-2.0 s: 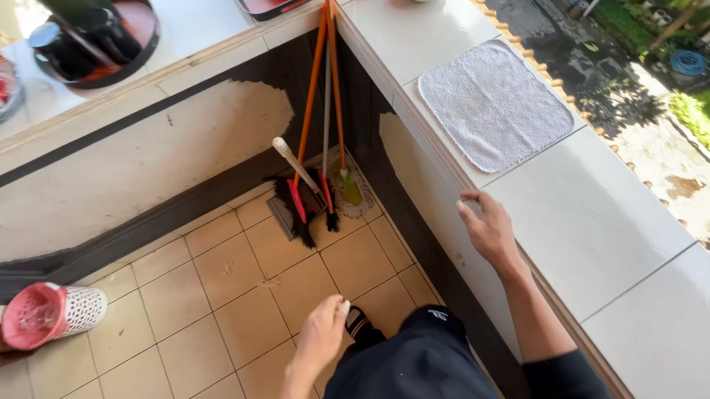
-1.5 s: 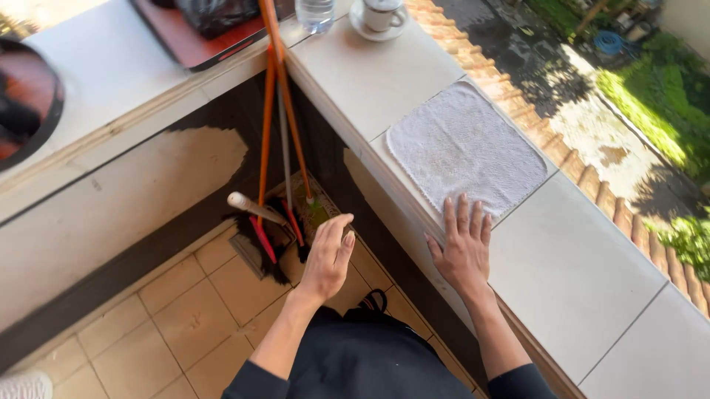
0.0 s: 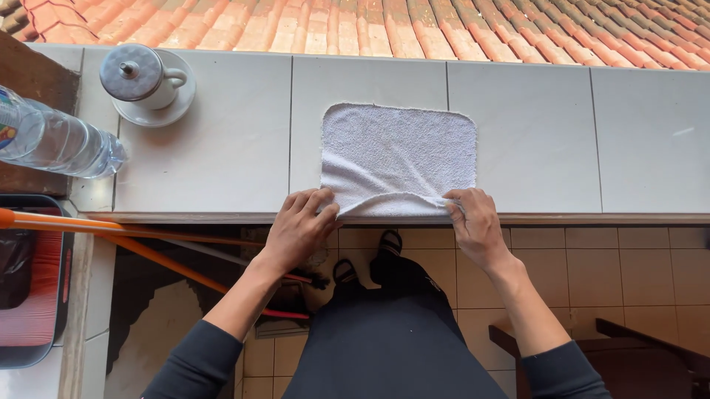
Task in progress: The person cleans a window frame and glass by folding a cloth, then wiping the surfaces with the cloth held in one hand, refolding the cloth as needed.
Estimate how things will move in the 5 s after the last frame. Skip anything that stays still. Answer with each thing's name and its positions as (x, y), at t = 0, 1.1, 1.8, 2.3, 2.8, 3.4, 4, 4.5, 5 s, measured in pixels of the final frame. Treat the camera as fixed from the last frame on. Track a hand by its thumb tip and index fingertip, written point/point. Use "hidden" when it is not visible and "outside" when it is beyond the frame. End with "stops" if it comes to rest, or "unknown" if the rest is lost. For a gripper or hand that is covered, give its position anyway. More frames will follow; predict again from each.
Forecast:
small white cloth: (398, 161) (414, 165) (428, 155) (431, 156) (439, 157) (434, 198) (543, 346) outside outside
left hand: (334, 225)/(334, 206) (346, 135)/(340, 149) (364, 130)/(355, 127) (362, 131)/(359, 133) (369, 195)/(372, 178) (359, 243)/(361, 225) (435, 263)/(431, 263) outside outside
right hand: (448, 203)/(447, 196) (483, 145)/(485, 152) (486, 139)/(493, 133) (495, 139)/(499, 139) (486, 200)/(494, 181) (482, 232)/(485, 222) (576, 369)/(565, 363) outside outside

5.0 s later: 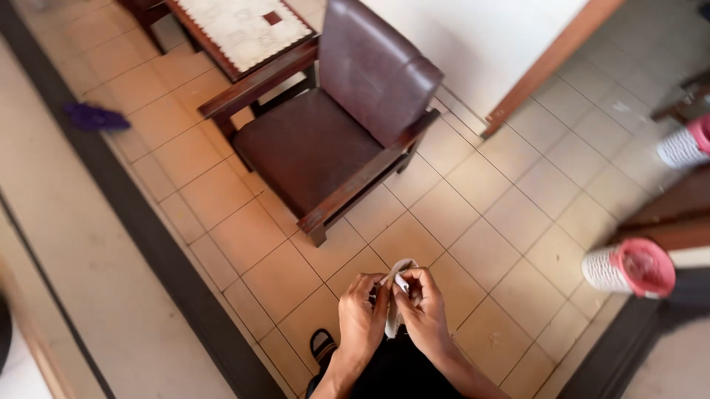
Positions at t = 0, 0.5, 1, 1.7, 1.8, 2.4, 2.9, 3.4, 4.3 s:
small white cloth: (395, 294) (387, 287) (440, 292) (509, 250) (508, 240) (531, 113) (543, 87) (524, 63) outside
left hand: (386, 283)/(385, 277) (387, 303)/(379, 285) (439, 276)/(442, 272) (506, 233)/(504, 228) (506, 221)/(505, 218) (517, 123)/(514, 111) (549, 79)/(532, 85) (536, 44)/(531, 57) outside
right hand: (396, 287)/(400, 280) (388, 314)/(384, 294) (450, 302)/(459, 295) (523, 261)/(525, 258) (518, 254)/(525, 255) (546, 111)/(543, 96) (549, 79)/(550, 75) (535, 64)/(513, 73) outside

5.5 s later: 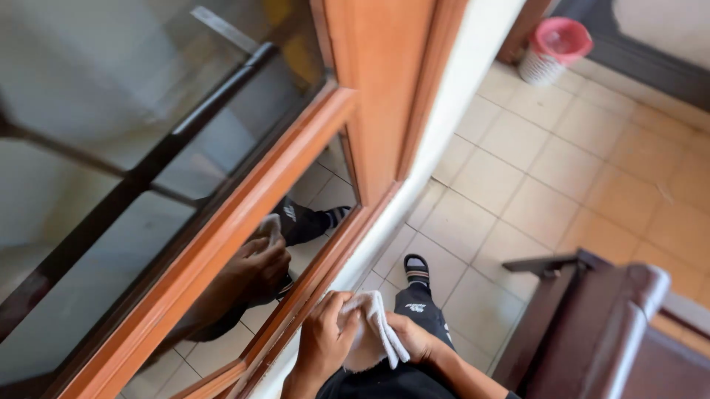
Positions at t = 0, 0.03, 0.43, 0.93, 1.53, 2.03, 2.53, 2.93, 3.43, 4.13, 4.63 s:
small white cloth: (372, 329) (378, 328) (427, 247) (435, 147) (432, 156) (429, 129) (423, 150) (432, 160) (422, 181) (421, 149) (406, 184)
left hand: (358, 310)/(353, 300) (363, 308)/(357, 296) (409, 286)/(402, 268) (426, 231)/(421, 209) (410, 231)/(411, 217) (407, 239)/(399, 225) (419, 263)/(394, 211) (420, 267)/(392, 212) (420, 272)/(390, 212) (401, 267)/(372, 214) (382, 262)/(367, 229)
right hand: (379, 312)/(366, 319) (384, 313)/(370, 317) (454, 242)/(432, 238) (428, 162)/(446, 146) (426, 171)/(436, 154) (416, 150)/(436, 124) (407, 191)/(416, 152) (417, 182)/(431, 160) (413, 198)/(416, 181) (412, 199)/(414, 151) (392, 214)/(396, 186)

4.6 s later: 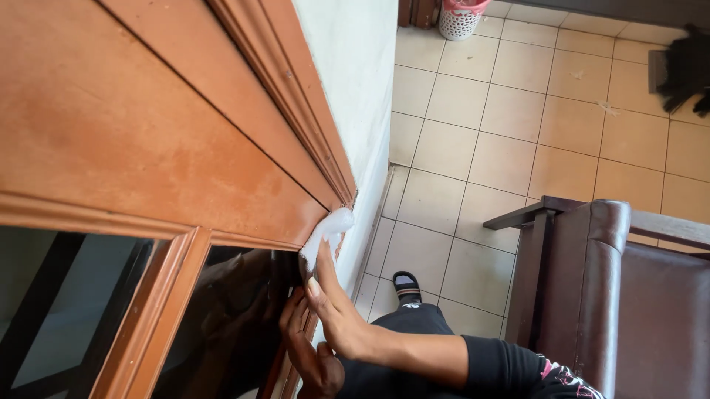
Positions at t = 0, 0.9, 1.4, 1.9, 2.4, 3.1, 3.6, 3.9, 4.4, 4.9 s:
small white cloth: (326, 236) (324, 208) (331, 225) (341, 245) (335, 249) (335, 220) (331, 219) (331, 221) (319, 225) (320, 229)
left hand: (319, 336)/(299, 296) (308, 356)/(302, 307) (310, 353)/(306, 309) (311, 351)/(304, 307) (330, 330)/(331, 308) (329, 334)/(335, 320) (332, 332)/(336, 320) (334, 328)/(336, 319) (334, 328)/(336, 319) (339, 324)/(338, 317)
right hand: (313, 284)/(320, 235) (315, 269)/(326, 216) (321, 273)/(330, 232) (333, 274)/(338, 248) (334, 271)/(334, 250) (331, 234)/(334, 215) (332, 236)/(334, 210) (331, 239)/(333, 218) (318, 253)/(312, 234) (317, 261)/(309, 253)

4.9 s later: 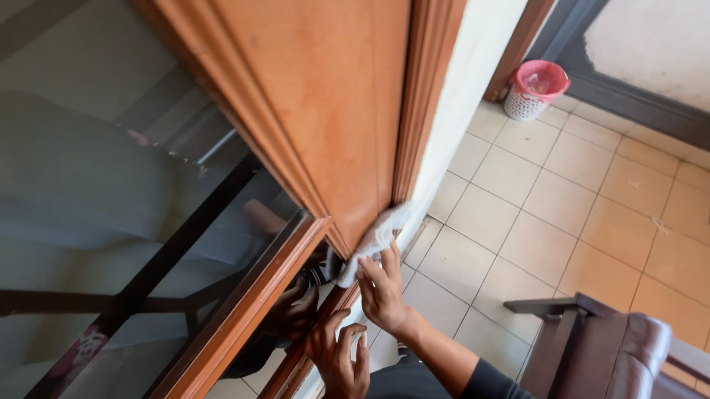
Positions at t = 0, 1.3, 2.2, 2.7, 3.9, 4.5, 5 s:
small white cloth: (374, 242) (384, 237) (387, 217) (377, 205) (383, 231) (409, 211) (389, 203)
left hand: (362, 335)/(362, 329) (380, 327)/(368, 314) (396, 339)/(371, 292) (374, 331)/(367, 295) (341, 367)/(354, 312) (342, 371)/(357, 320) (341, 344)/(353, 308)
right hand: (362, 269)/(361, 259) (362, 278)/(363, 259) (369, 250)/(369, 233) (342, 253)/(351, 225) (368, 259)/(377, 233) (375, 248)/(402, 206) (362, 260)/(381, 211)

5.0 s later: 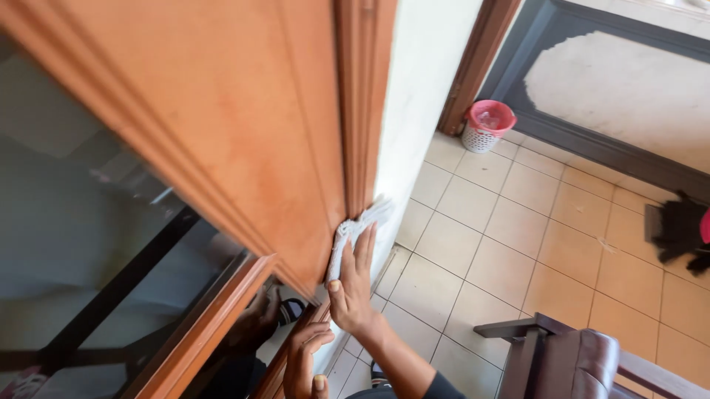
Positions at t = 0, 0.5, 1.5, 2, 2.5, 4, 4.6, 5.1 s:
small white cloth: (356, 231) (346, 231) (344, 237) (358, 246) (373, 231) (348, 197) (380, 166) (394, 187)
left hand: (317, 371)/(329, 335) (312, 358)/(326, 330) (317, 342)/(330, 333) (329, 349)/(335, 343) (350, 347)/(349, 343) (344, 391)/(343, 387) (367, 344)/(367, 343) (403, 307)/(389, 301)
right hand: (333, 286)/(349, 238) (325, 281)/(332, 237) (348, 230)/(361, 219) (361, 247)/(365, 236) (363, 255)/(366, 232) (336, 245)/(341, 193) (381, 187)/(378, 168) (387, 226)/(384, 194)

